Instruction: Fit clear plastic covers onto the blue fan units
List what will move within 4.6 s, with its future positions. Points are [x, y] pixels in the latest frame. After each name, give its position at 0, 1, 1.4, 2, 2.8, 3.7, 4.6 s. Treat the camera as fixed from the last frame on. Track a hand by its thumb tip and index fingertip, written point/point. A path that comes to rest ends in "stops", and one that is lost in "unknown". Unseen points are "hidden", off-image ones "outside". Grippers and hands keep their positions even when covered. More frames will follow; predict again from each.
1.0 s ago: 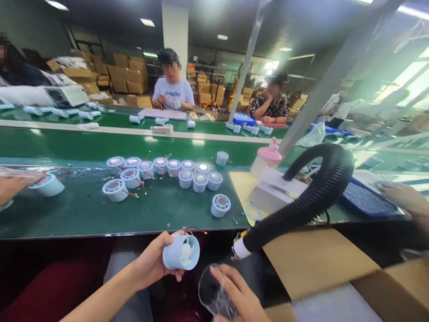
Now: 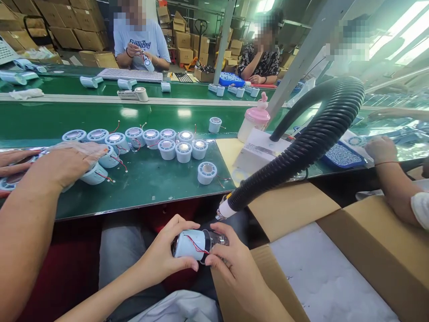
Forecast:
light blue fan unit with wires: [190, 245] [205, 257] [204, 261] [203, 268] [203, 270] [201, 264] [203, 272]
clear plastic cover: [216, 245] [218, 259] [221, 264] [220, 270] [223, 273] [220, 266] [218, 273]
left hand: [203, 266]/[200, 229] [205, 283]/[213, 240] [206, 289]/[209, 235] [200, 305]/[207, 239] [196, 307]/[208, 243] [196, 289]/[203, 239] [191, 295]/[203, 237]
right hand: [211, 252]/[206, 265] [224, 248]/[231, 266] [216, 289]/[218, 258] [217, 288]/[215, 251] [222, 246]/[216, 259] [225, 232]/[202, 290] [212, 298]/[207, 256]

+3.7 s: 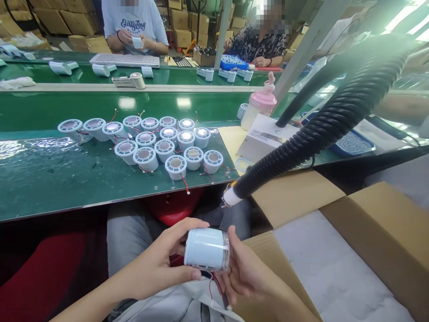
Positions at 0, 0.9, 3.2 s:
light blue fan unit with wires: [204, 250] [207, 257] [198, 206]
clear plastic cover: [224, 251] [223, 258] [217, 200]
left hand: [201, 273]/[206, 227] [195, 279]/[206, 224] [191, 217]/[183, 188]
right hand: [228, 220]/[206, 273] [216, 281]/[212, 242] [305, 202]/[317, 193]

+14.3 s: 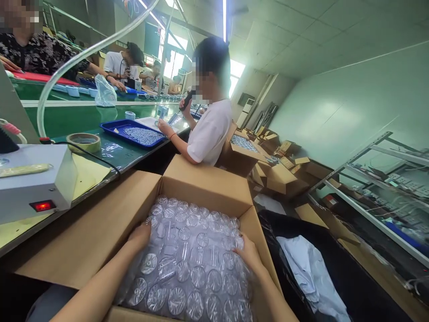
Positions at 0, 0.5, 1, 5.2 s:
thin translucent plastic sheet: [191, 259] [187, 262] [183, 257] [188, 235]
left hand: [155, 231]/[153, 227] [158, 231]/[155, 229] [165, 218]/[163, 220] [192, 198]/[193, 199]
right hand: [231, 242]/[232, 235] [225, 264]/[223, 247] [222, 245]/[222, 244] unknown

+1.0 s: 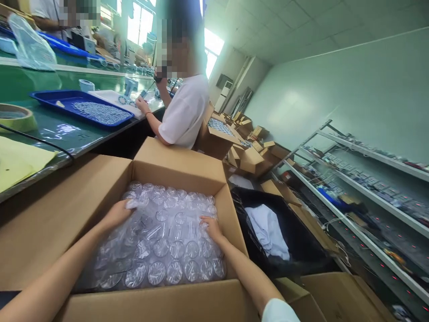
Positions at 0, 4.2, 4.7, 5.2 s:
thin translucent plastic sheet: [161, 240] [162, 218] [256, 207] hidden
left hand: [139, 206]/[137, 208] [165, 182]/[167, 183] [158, 269]/[168, 236] [139, 232]/[144, 216]

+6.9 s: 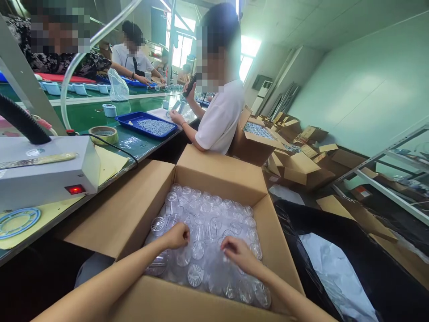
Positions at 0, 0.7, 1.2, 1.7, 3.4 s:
thin clear plastic film: [204, 246] [203, 244] [199, 238] [192, 244] hidden
left hand: [193, 238]/[191, 237] [197, 227]/[195, 230] [187, 210]/[184, 211] [174, 234]/[172, 226] unknown
right hand: [219, 246]/[222, 248] [206, 246]/[211, 247] [192, 284]/[186, 262] [191, 251]/[194, 257] [163, 282]/[154, 289]

